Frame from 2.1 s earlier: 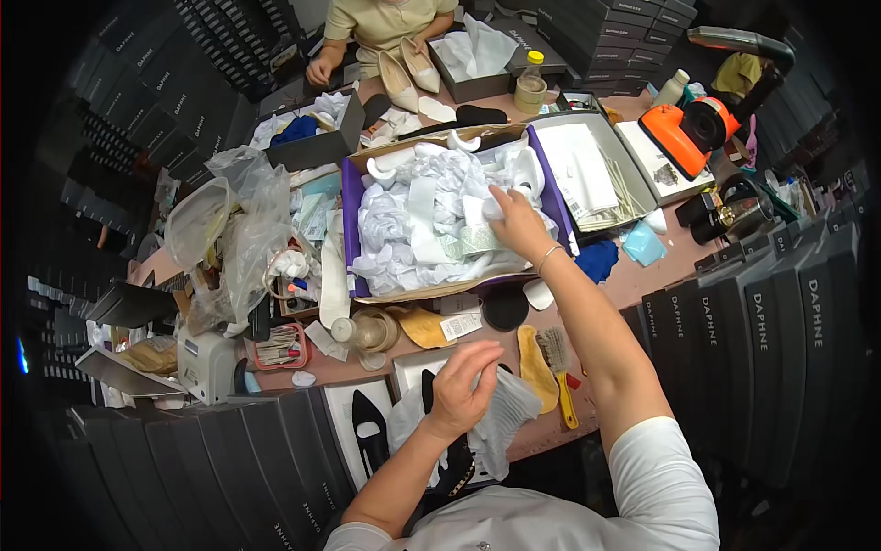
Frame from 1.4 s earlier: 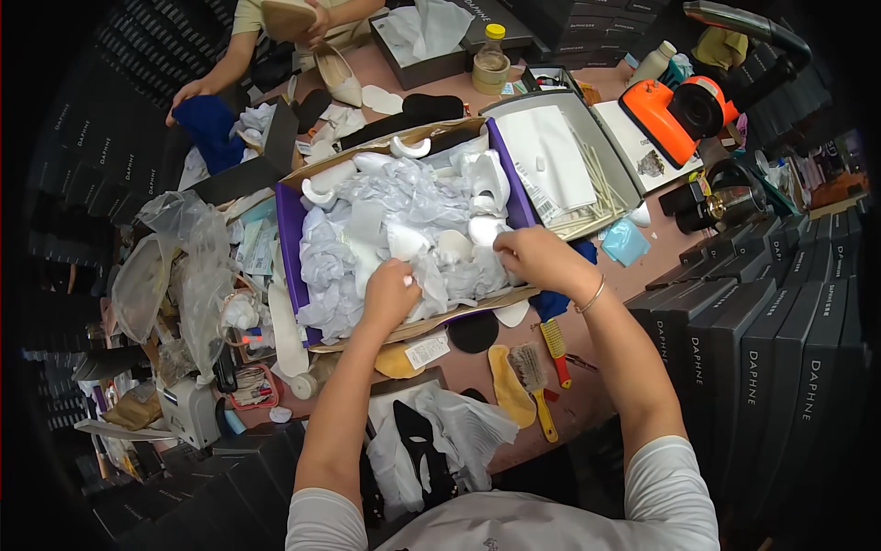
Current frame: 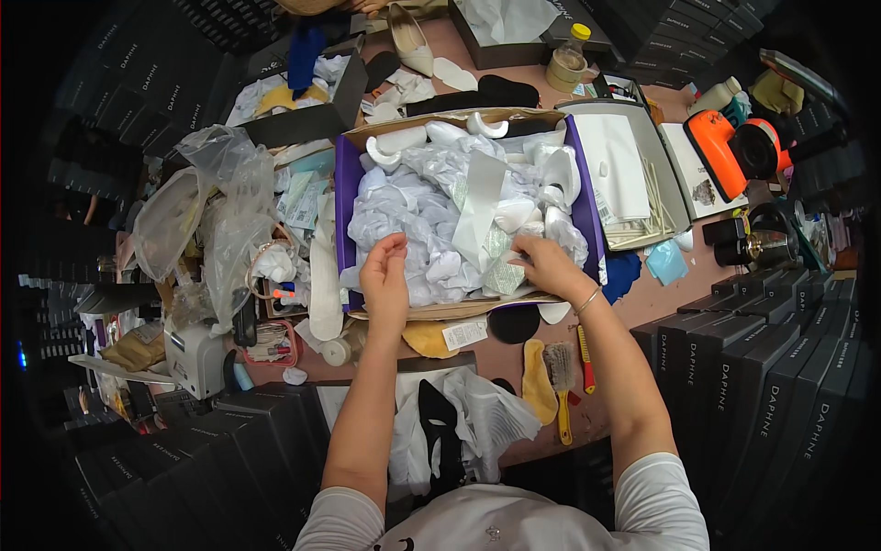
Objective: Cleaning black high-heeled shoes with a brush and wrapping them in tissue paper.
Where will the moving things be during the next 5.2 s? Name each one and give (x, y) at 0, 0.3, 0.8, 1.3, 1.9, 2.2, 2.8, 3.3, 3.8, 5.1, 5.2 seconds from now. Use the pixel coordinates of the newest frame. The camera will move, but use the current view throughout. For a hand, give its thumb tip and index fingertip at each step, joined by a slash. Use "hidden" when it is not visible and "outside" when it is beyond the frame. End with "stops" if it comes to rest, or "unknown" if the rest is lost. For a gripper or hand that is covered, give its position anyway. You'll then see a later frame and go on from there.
oval white tissue wad: hidden hidden hidden hidden hidden hidden hidden hidden hidden (509, 256) (479, 258)
heap of white tissue stuffing: (447, 220) (455, 217) (448, 217) (465, 216) (471, 214) (468, 212) (457, 216) (457, 219) (456, 216) (450, 209) (450, 209)
left hand: (399, 253)/(403, 236) (431, 241)/(421, 217) (467, 291)/(467, 263) (436, 265)/(434, 245) (432, 268)/(417, 261) (449, 289)/(445, 271) (456, 268)/(447, 246) (423, 277)/(410, 234) (455, 274)/(441, 256) (513, 275)/(509, 235) (488, 275)/(484, 240)
right hand: (513, 262)/(517, 253) (514, 255)/(518, 242) (489, 287)/(494, 254) (513, 248)/(516, 232) (570, 211)/(551, 207) (579, 209)/(558, 200) (476, 279)/(478, 264) (547, 261)/(551, 249) (534, 228)/(535, 222) (539, 251)/(549, 227) (581, 239)/(600, 214)

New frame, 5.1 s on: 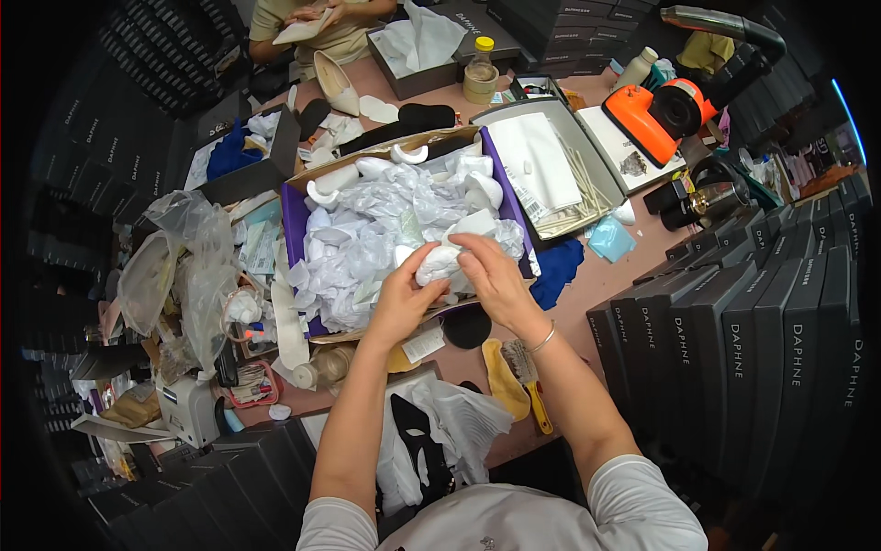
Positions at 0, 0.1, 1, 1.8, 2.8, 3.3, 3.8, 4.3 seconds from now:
crumpled white tissue paper: hidden hidden hidden hidden hidden (485, 273) (496, 455) (428, 525)
oval white tissue wad: (438, 263) (414, 272) (402, 283) (390, 293) (395, 278) (373, 277) (443, 447) hidden
left hand: (445, 280)/(438, 245) (424, 285)/(417, 255) (408, 289)/(392, 267) (399, 301)/(387, 276) (405, 287)/(384, 271) (384, 290)/(365, 268) (437, 469)/(441, 441) (407, 523)/(426, 518)
right hand: (462, 253)/(469, 230) (503, 234)/(517, 208) (462, 263)/(464, 254) (401, 304)/(401, 290) (447, 287)/(455, 265) (492, 272)/(484, 264) (488, 462)/(495, 443) (431, 526)/(422, 508)

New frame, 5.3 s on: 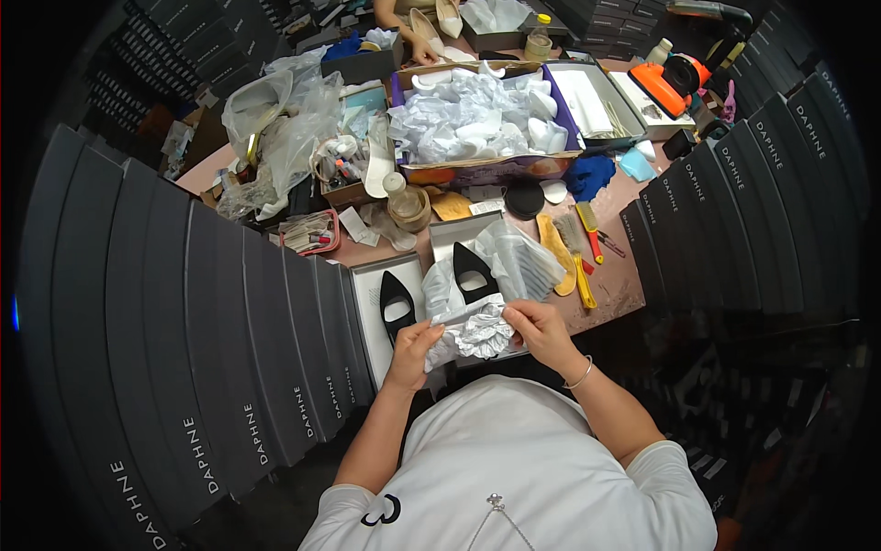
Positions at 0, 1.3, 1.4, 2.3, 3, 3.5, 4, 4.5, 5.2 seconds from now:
crumpled white tissue paper: (476, 332) (550, 256) (539, 291) (509, 308) (518, 289) (513, 318) (522, 331) (506, 281) (500, 280)
left hand: (441, 327)/(452, 333) (510, 209)/(507, 196) (519, 269)/(522, 265) (425, 338)/(421, 318) (376, 307)/(385, 292) (413, 357)/(424, 335) (471, 413)/(470, 378) (430, 343)/(437, 333) (449, 335)/(451, 338)
right hand: (506, 311)/(500, 316) (599, 268)/(594, 269) (578, 280)/(578, 278) (609, 240)/(600, 240) (634, 221)/(623, 224) (626, 249)/(616, 254) (630, 246)/(621, 252) (629, 212)/(627, 206) (468, 352)/(463, 335)

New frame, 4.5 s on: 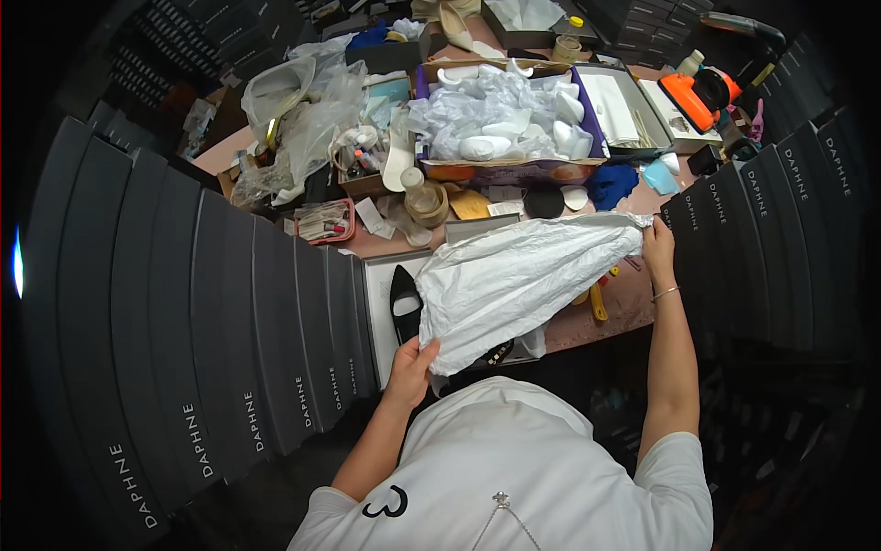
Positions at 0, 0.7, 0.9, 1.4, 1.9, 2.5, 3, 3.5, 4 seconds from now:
crumpled white tissue paper: (516, 287) (510, 285) (512, 284) (515, 285) (511, 288) (514, 306) (621, 279) (693, 406) (542, 273)
thin white tissue sheet: hidden hidden hidden hidden hidden hidden (445, 278) (475, 295) (397, 277)
left hand: (434, 344)/(443, 334) (454, 337)/(456, 339) (449, 335)/(457, 342) (461, 340)/(463, 344) (454, 332)/(454, 337) (454, 346)/(470, 343) (368, 307)/(363, 318) (369, 273)/(365, 273) (454, 310)/(470, 300)
right hand: (645, 224)/(644, 218) (472, 356)/(468, 338) (470, 354)/(471, 344) (470, 368)/(472, 338) (467, 379)/(466, 340) (466, 365)/(472, 360) (706, 270)/(695, 257) (755, 428)/(755, 422) (473, 312)/(480, 310)

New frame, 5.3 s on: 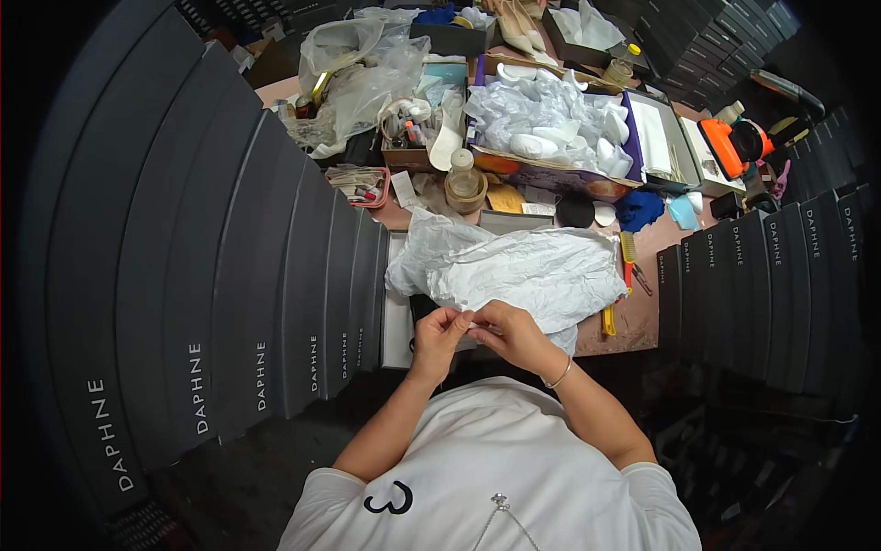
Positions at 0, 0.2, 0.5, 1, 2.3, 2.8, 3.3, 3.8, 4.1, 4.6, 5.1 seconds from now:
crumpled white tissue paper: (534, 278) (535, 277) (529, 279) (534, 277) (619, 249) (556, 311) (520, 267) (540, 247) (537, 232) (520, 249) (499, 194)
left hand: (467, 314)/(467, 319) (463, 318)/(464, 322) (449, 338)/(456, 340) (458, 338)/(463, 342) (428, 301)/(433, 293) (546, 298)/(556, 299) (535, 328)/(526, 313) (461, 385)/(458, 380) (458, 306)/(441, 261) (466, 275)/(468, 258) (509, 295)/(489, 216)
right hand: (475, 337)/(472, 322) (482, 338)/(471, 327) (482, 349)/(475, 338) (475, 351)/(474, 331) (673, 263)/(664, 248) (531, 383)/(537, 368) (545, 317)/(537, 288) (578, 300)/(579, 299) (558, 272)/(557, 259) (560, 294)/(592, 219) (570, 213)/(566, 185)

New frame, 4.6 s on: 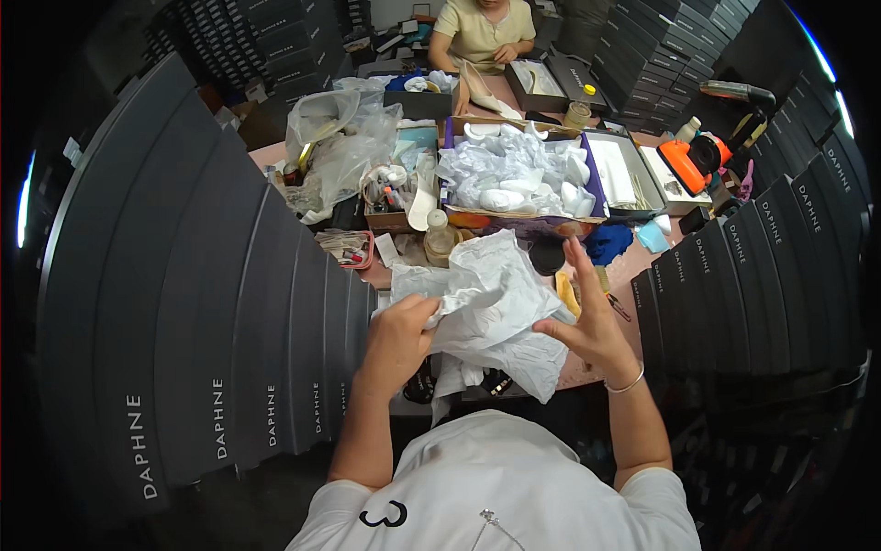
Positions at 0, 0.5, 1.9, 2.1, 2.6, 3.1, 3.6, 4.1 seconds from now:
crumpled white tissue paper: (489, 292) (462, 246) (484, 374) (501, 380) (477, 357) (487, 355) (498, 358) (493, 381)
left hand: (444, 320)/(443, 305) (481, 332)/(459, 266) (481, 366)/(490, 342) (482, 372)/(498, 347) (478, 370)/(488, 348) (464, 365)/(487, 340) (488, 371)/(494, 353) (502, 390)/(499, 374)
right hand: (529, 326)/(550, 256) (521, 254)/(515, 231) (514, 383)/(493, 339) (517, 382)/(494, 322) (506, 370)/(493, 333) (505, 361)/(500, 347) (501, 345)/(496, 323) (495, 417)/(504, 366)

